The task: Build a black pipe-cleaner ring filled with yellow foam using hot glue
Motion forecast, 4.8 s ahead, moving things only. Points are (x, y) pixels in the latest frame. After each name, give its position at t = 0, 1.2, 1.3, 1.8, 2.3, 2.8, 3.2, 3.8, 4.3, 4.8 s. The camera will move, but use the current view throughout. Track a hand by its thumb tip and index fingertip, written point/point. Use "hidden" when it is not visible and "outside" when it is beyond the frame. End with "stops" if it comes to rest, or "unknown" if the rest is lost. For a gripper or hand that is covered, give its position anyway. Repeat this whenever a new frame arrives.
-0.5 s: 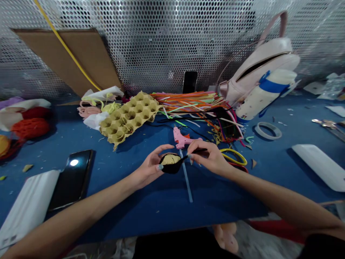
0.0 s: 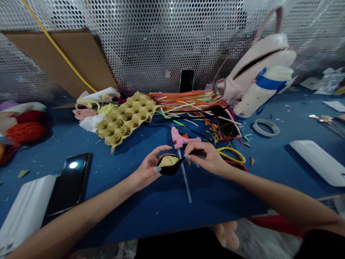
black pipe-cleaner ring with yellow center: (169, 164) (171, 166) (171, 166) (171, 166) (170, 166) (171, 166) (165, 157) (159, 151) (161, 152) (167, 159)
left hand: (162, 168)/(171, 148) (163, 171)/(173, 151) (163, 172)/(173, 151) (163, 171)/(172, 151) (163, 171)/(172, 151) (162, 171)/(172, 151) (160, 165)/(165, 142) (163, 160)/(159, 139) (165, 164)/(162, 143) (170, 171)/(168, 149)
right hand: (185, 157)/(187, 158) (184, 159)/(186, 161) (184, 159)/(186, 161) (184, 159)/(185, 160) (184, 158)/(185, 160) (185, 158)/(185, 159) (189, 147)/(183, 131) (188, 149)/(180, 138) (188, 148)/(182, 138) (188, 167)/(172, 161)

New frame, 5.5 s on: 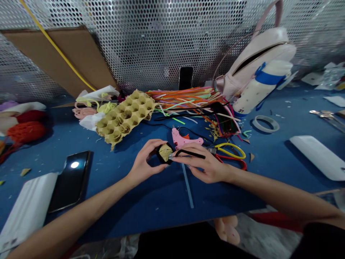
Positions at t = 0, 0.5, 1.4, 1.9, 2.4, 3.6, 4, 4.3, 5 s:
black pipe-cleaner ring with yellow center: (165, 153) (171, 153) (169, 150) (168, 150) (160, 141) stops
pink hot glue gun: (180, 140) (180, 140) (180, 140) (180, 140) (179, 141) (192, 140) stops
left hand: (169, 164)/(167, 144) (174, 164)/(174, 143) (172, 162)/(171, 141) (172, 161)/(170, 141) (165, 150)/(161, 134) (164, 150)/(156, 131) stops
right hand: (191, 164)/(172, 159) (191, 160)/(175, 158) (197, 155)/(189, 157) (192, 151)/(183, 147) (188, 146)/(179, 138) (196, 148)/(189, 150) (194, 146)/(190, 150) (191, 144)/(194, 151) (191, 144)/(195, 151)

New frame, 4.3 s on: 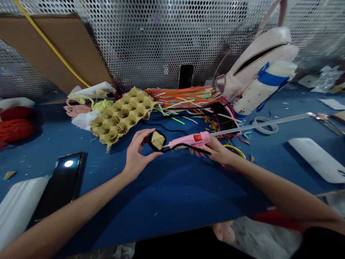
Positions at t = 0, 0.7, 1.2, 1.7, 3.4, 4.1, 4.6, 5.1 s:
black pipe-cleaner ring with yellow center: (157, 140) (157, 141) (157, 141) (157, 141) (159, 142) (161, 143) (163, 144) (163, 145)
pink hot glue gun: (192, 140) (193, 140) (194, 138) (196, 137) hidden (197, 131) stops

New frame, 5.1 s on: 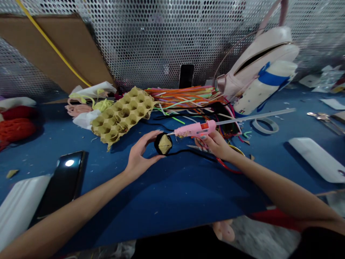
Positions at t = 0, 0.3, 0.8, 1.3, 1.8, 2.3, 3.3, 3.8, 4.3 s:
black pipe-cleaner ring with yellow center: (164, 144) (164, 144) (164, 144) (160, 140) (160, 141) (162, 142) (172, 152) stops
pink hot glue gun: (198, 129) (198, 130) (197, 131) (193, 132) (185, 136) (180, 139) stops
left hand: (165, 157)/(158, 131) (165, 156)/(158, 131) (165, 156)/(158, 132) (163, 153)/(152, 131) (163, 155)/(151, 129) (165, 156)/(155, 131) (172, 161)/(172, 141) stops
right hand: (199, 135)/(202, 149) (199, 135)/(202, 149) (197, 136)/(200, 147) (193, 138)/(194, 137) (190, 141)/(188, 134) (187, 145)/(185, 137) (188, 157)/(187, 159) (187, 154)/(189, 157) (187, 154)/(188, 156)

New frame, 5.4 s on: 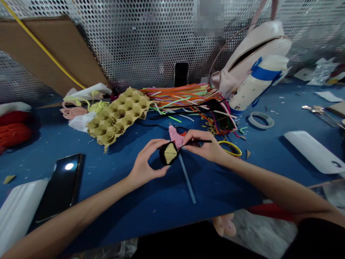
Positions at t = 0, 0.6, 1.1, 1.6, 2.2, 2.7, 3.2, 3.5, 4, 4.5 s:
black pipe-cleaner ring with yellow center: (169, 153) (171, 156) (172, 157) (173, 158) (174, 160) (175, 160) (174, 159) (170, 155) (163, 146) (166, 150)
left hand: (167, 164)/(169, 143) (169, 166)/(173, 145) (169, 168)/(175, 147) (170, 169)/(176, 148) (170, 171)/(178, 149) (171, 172)/(178, 150) (170, 173)/(175, 148) (169, 168)/(171, 144) (165, 157)/(161, 136) (166, 163)/(164, 139)
right hand: (182, 147)/(184, 146) (182, 147)/(182, 145) (181, 148)/(182, 146) (181, 149)/(182, 147) (181, 148)/(182, 146) (182, 149)/(182, 147) (182, 148)/(183, 147) (184, 143)/(186, 143) (187, 139)/(191, 140) (187, 139)/(189, 140)

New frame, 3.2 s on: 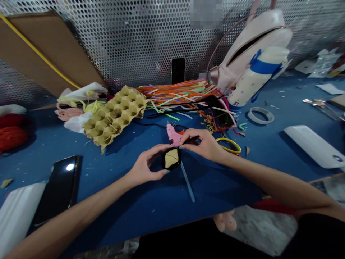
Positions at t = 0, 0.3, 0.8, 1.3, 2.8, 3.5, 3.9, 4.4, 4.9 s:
black pipe-cleaner ring with yellow center: (171, 158) (168, 154) (160, 145) (163, 149) (167, 153) stops
left hand: (168, 172)/(173, 147) (166, 168)/(168, 143) (162, 157)/(158, 135) (164, 162)/(161, 138) (164, 162)/(170, 144) stops
right hand: (180, 146)/(181, 146) (181, 141)/(184, 142) (184, 138)/(188, 139) (184, 138)/(187, 138) (190, 148)/(189, 148) (181, 153)/(177, 149) stops

